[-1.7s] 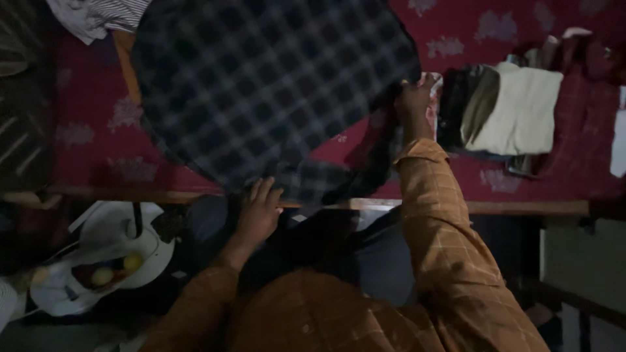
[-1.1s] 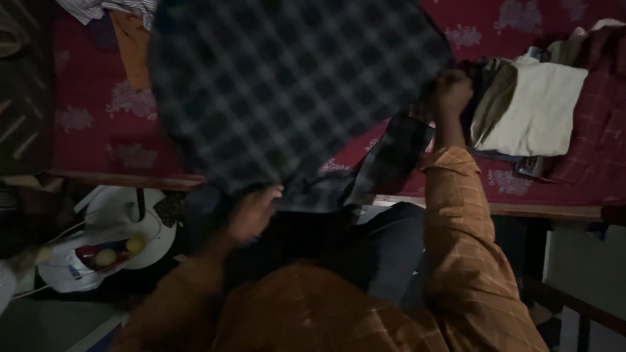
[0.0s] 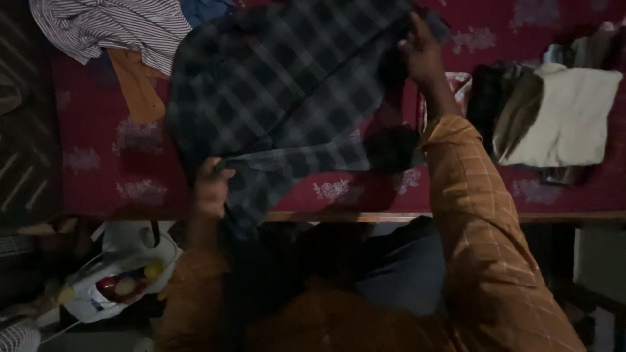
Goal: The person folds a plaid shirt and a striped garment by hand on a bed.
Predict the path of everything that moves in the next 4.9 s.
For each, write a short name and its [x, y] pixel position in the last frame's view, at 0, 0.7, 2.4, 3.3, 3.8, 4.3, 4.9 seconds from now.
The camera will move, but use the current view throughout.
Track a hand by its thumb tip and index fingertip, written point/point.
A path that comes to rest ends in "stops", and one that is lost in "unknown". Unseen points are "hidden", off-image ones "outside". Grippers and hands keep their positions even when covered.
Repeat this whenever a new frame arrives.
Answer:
dark plaid shirt: [289, 98] [280, 114] [280, 114] [280, 114] [287, 125] stops
left hand: [200, 171]/[211, 178] [312, 169]/[299, 142] [310, 174]/[294, 146] [313, 178]/[297, 148] stops
right hand: [403, 45]/[412, 18] [346, 106]/[340, 80] [369, 59]/[369, 39] [327, 127]/[321, 99] [323, 99]/[322, 96] [351, 76]/[346, 81] [332, 86]/[333, 87]

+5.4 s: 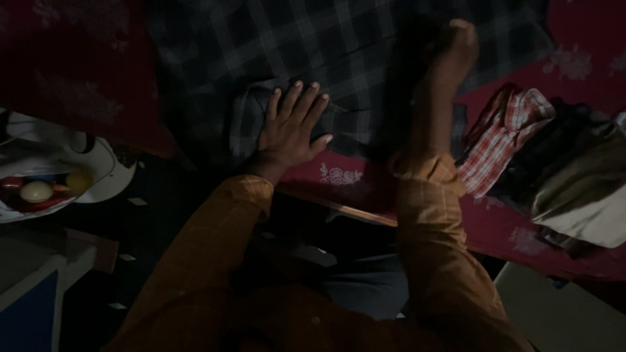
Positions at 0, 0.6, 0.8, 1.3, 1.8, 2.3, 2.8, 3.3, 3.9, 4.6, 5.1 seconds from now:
dark plaid shirt: [323, 59] [320, 57] [324, 52] [324, 52] [324, 52] [319, 76] [301, 79] [316, 47] [339, 53] [343, 59] [338, 56]
left hand: [329, 135]/[323, 96] [328, 134]/[323, 93] [326, 135]/[320, 94] [327, 134]/[322, 94] [327, 135]/[321, 96] [327, 140]/[322, 100] [246, 109]/[227, 70] [222, 110]/[222, 110] [313, 81]/[305, 62] [326, 71]/[319, 61] [320, 65]/[314, 42]
right hand: [460, 29]/[444, 35] [460, 28]/[451, 35] [388, 56]/[393, 45] [468, 15]/outside [479, 24]/outside [420, 145]/[432, 129] [527, 130]/[551, 95] [547, 77]/[586, 39] [411, 65]/[419, 44] [414, 92]/[428, 71] [464, 89]/[475, 73]

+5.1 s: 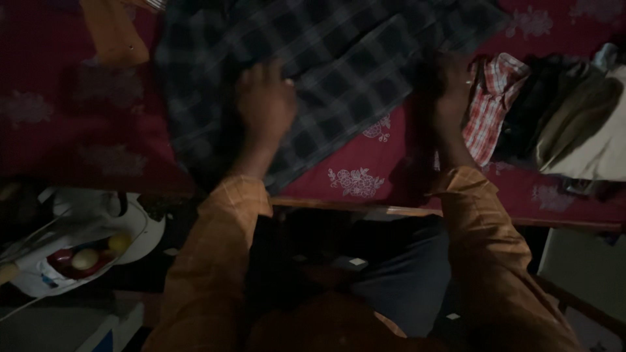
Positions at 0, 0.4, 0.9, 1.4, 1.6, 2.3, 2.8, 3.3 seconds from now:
dark plaid shirt: [308, 73] [297, 69] [300, 60] [298, 79] [298, 79] [294, 89] [296, 71] [294, 71]
left hand: [293, 85]/[283, 67] [329, 128]/[319, 87] [344, 132]/[320, 81] [300, 151]/[282, 110] [268, 174]/[245, 135] [272, 136]/[252, 113] [271, 141]/[245, 121] [264, 142]/[248, 117]
right hand: [437, 72]/[444, 55] [476, 11]/outside [451, 19]/outside [394, 62]/[406, 30] [393, 64]/[414, 30] [315, 84]/[311, 65] [274, 81]/[278, 74] [283, 101]/[281, 85]

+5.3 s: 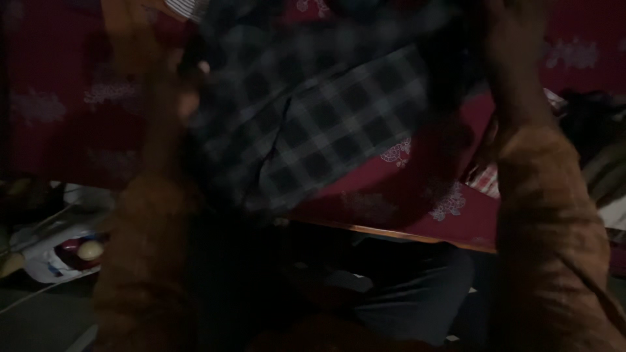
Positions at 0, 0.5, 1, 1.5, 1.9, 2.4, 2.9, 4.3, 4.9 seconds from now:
dark plaid shirt: [313, 103] [339, 122] [352, 117] [351, 102] [349, 109] [354, 107] [351, 104] [361, 113] [361, 113]
left hand: [198, 65]/[193, 55] [232, 150]/[225, 144] [263, 240]/[260, 217] [347, 184]/[349, 156] [372, 170]/[360, 123] [367, 174]/[353, 129] [352, 163]/[342, 137] [374, 152]/[363, 112] [371, 150]/[359, 110]
right hand: [492, 23]/[495, 8] [467, 49]/[465, 42] [522, 72]/[528, 57] [517, 38]/[526, 46] [486, 20]/[500, 22] [483, 32]/[500, 23] [510, 47]/[528, 30] [505, 16]/outside [536, 50]/[550, 42]

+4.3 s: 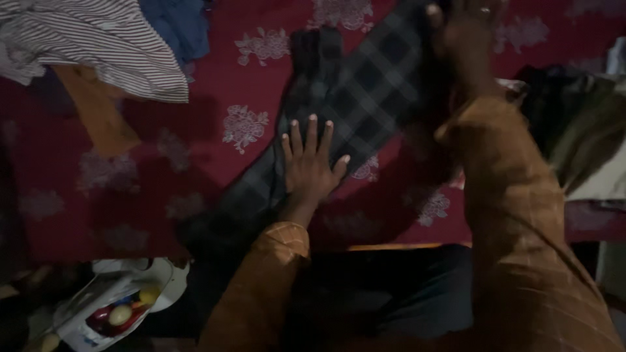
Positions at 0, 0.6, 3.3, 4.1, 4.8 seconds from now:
dark plaid shirt: [328, 122] [328, 122] [328, 122] [307, 157] [280, 219]
left hand: [346, 157]/[327, 123] [343, 156]/[323, 122] [344, 157]/[322, 124] [347, 172]/[326, 139] [274, 249]/[256, 220]
right hand: [432, 10]/outside [476, 31]/[486, 21] unknown

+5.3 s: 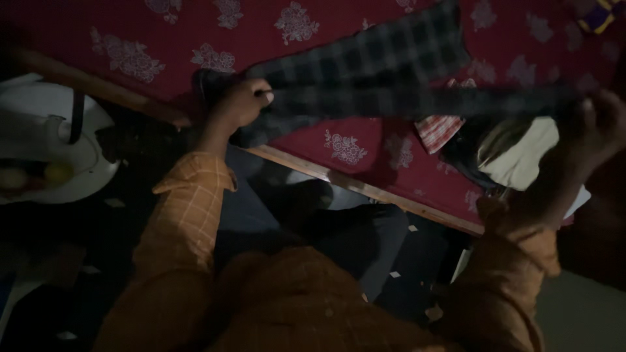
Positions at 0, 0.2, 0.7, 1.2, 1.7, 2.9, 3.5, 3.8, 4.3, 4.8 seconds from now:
dark plaid shirt: [342, 78] [341, 79] [356, 68] [359, 68] [354, 67] [356, 76] [355, 67] [360, 60] stops
left hand: [273, 97]/[273, 94] [274, 79]/[273, 76] [283, 73]/[279, 69] [346, 119]/[348, 101] [350, 105]/[346, 92] [363, 126]/[364, 86] stops
right hand: [571, 113]/[584, 99] [526, 82]/[530, 74] [456, 91]/[461, 82] [452, 57]/[461, 42] [458, 48]/[467, 41] [479, 26]/[480, 22] [487, 6]/[488, 5] [461, 6]/outside [429, 20]/outside [449, 15]/outside

